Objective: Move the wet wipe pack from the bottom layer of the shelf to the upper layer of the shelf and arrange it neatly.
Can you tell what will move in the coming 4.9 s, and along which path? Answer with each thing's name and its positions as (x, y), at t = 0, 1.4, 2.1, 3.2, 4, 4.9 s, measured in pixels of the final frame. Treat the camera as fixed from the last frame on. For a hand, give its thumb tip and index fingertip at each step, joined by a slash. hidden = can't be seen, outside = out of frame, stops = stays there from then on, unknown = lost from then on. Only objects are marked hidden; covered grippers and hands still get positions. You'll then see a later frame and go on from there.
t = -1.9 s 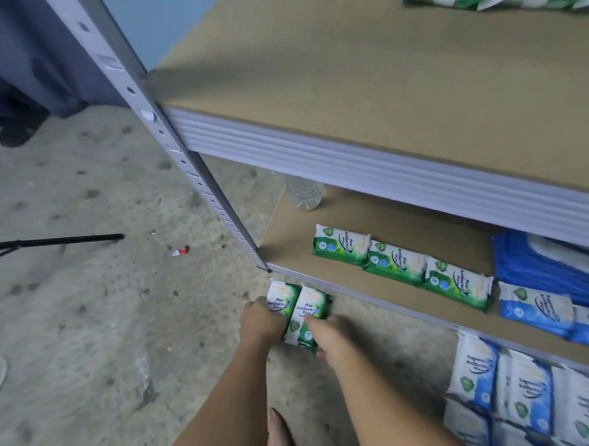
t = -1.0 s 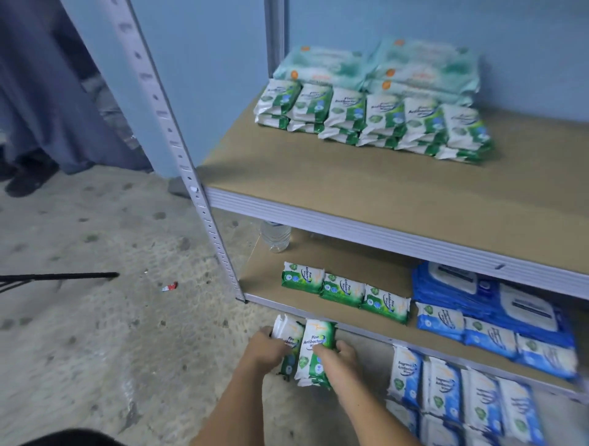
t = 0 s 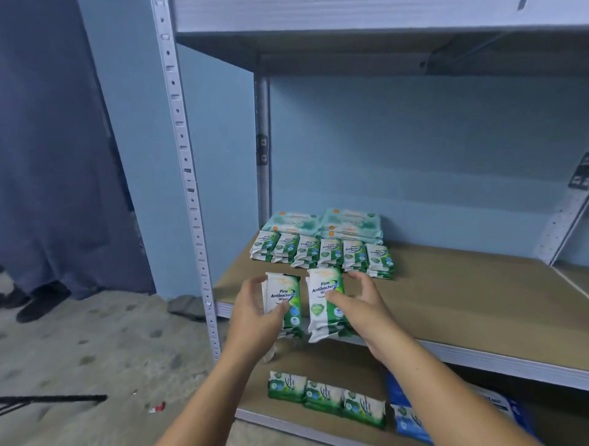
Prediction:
stack of small green wet wipe packs: (283, 303) (280, 290) (251, 275) (251, 266) stops
stack of small green wet wipe packs: (326, 303) (313, 293) (276, 275) (274, 269) stops
left hand: (288, 300)/(270, 278) (277, 309)/(289, 284) (237, 295)/(252, 272) (247, 291)/(253, 265) (324, 392)/(331, 382) (322, 393)/(328, 385)
right hand: (324, 290)/(343, 271) (328, 316)/(313, 295) (279, 290)/(270, 272) (303, 287)/(306, 260) (395, 414)/(392, 416) (359, 395)/(361, 404)

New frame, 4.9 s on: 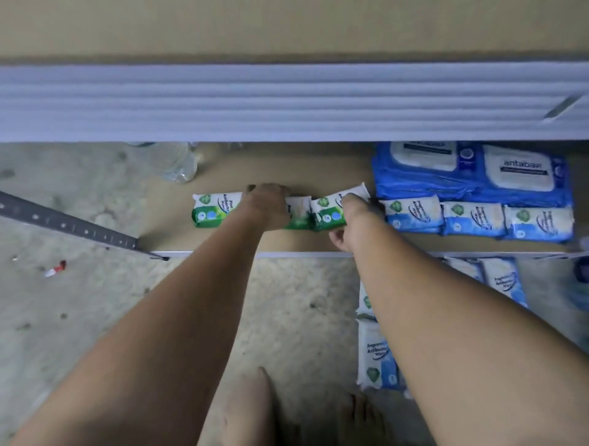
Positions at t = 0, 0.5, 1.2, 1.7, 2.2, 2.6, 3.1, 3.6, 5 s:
stack of small green wet wipe packs: (289, 212) (291, 217) (301, 293) outside hidden outside outside outside outside
stack of small green wet wipe packs: (339, 208) (336, 191) (373, 272) (486, 445) hidden outside outside outside outside
left hand: (279, 209)/(288, 193) (288, 211)/(282, 204) (306, 311)/(293, 297) unknown
right hand: (335, 200)/(338, 209) (333, 184)/(357, 177) (374, 262)/(406, 204) unknown

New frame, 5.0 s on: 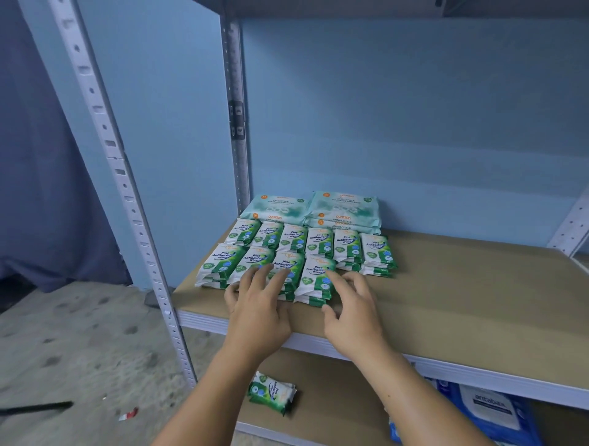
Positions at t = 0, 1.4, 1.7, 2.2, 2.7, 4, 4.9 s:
stack of small green wet wipe packs: (271, 393) (279, 391) (279, 390) (280, 397) (314, 427) (363, 315) (356, 283)
left hand: (276, 311)/(288, 271) (267, 392)/(281, 369) (277, 396)/(279, 375) (281, 403)/(275, 392) (325, 433)/(304, 423) (379, 331)/(364, 296) (345, 311)/(352, 282)
right hand: (325, 307)/(328, 273) (342, 412)/(345, 391) (343, 412)/(348, 395) (343, 410)/(347, 398) (376, 407)/(358, 398) (397, 296)/(395, 278) (399, 298)/(397, 279)

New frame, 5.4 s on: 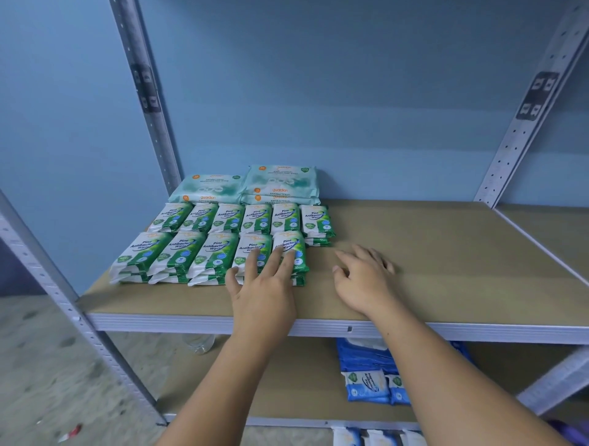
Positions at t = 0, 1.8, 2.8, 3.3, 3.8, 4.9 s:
stack of large blue Antabax wipe packs: (364, 354) (372, 341) (368, 341) (372, 336) (403, 413) (458, 265)
left hand: (281, 286)/(288, 253) (348, 332)/(341, 330) (355, 336)/(351, 329) (359, 331)/(343, 315) (390, 411)/(358, 367) (442, 265)/(404, 210)
right hand: (339, 265)/(337, 249) (398, 345)/(397, 349) (375, 339)/(386, 329) (368, 341)/(385, 322) (406, 426)/(439, 368) (469, 304)/(489, 236)

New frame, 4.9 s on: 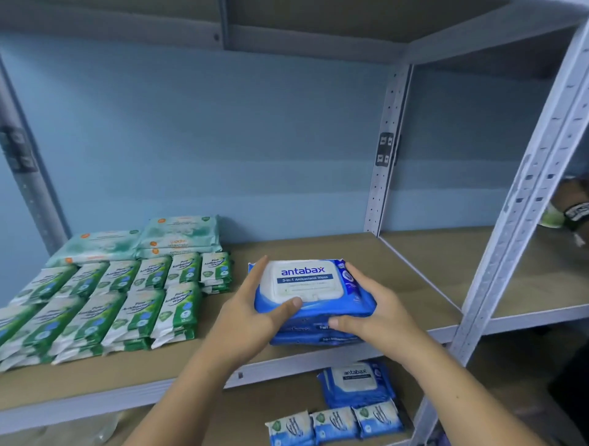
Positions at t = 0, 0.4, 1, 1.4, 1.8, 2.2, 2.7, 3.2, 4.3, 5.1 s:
stack of large blue Antabax wipe packs: (308, 296) (306, 295) (306, 298) (304, 286) (300, 252) (295, 231) stops
left hand: (298, 298)/(269, 252) (292, 289)/(269, 262) (293, 355)/(295, 300) (291, 347)/(296, 298) (292, 269)/(296, 238) (288, 248)/(290, 220) (287, 247)/(286, 219) (290, 261)/(280, 226) (341, 445)/(332, 431) (345, 377)/(334, 364)
right hand: (332, 328)/(344, 265) (329, 309)/(336, 269) (333, 336)/(332, 280) (332, 314)/(329, 272) (325, 276)/(320, 245) (316, 252)/(312, 224) (320, 247)/(317, 220) (331, 264)/(339, 231) (407, 431)/(398, 405) (383, 376)/(380, 381)

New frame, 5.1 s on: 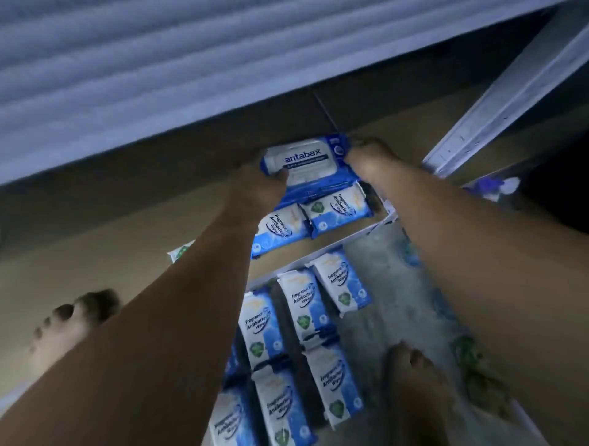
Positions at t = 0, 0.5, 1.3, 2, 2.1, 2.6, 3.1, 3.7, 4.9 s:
stack of large blue Antabax wipe packs: (306, 166) (300, 165) (287, 201) hidden hidden hidden hidden hidden outside
left hand: (286, 167)/(267, 150) (285, 177)/(264, 165) (265, 223)/(233, 193) unknown
right hand: (348, 154)/(343, 162) (324, 163)/(329, 150) (306, 193)/(332, 162) unknown

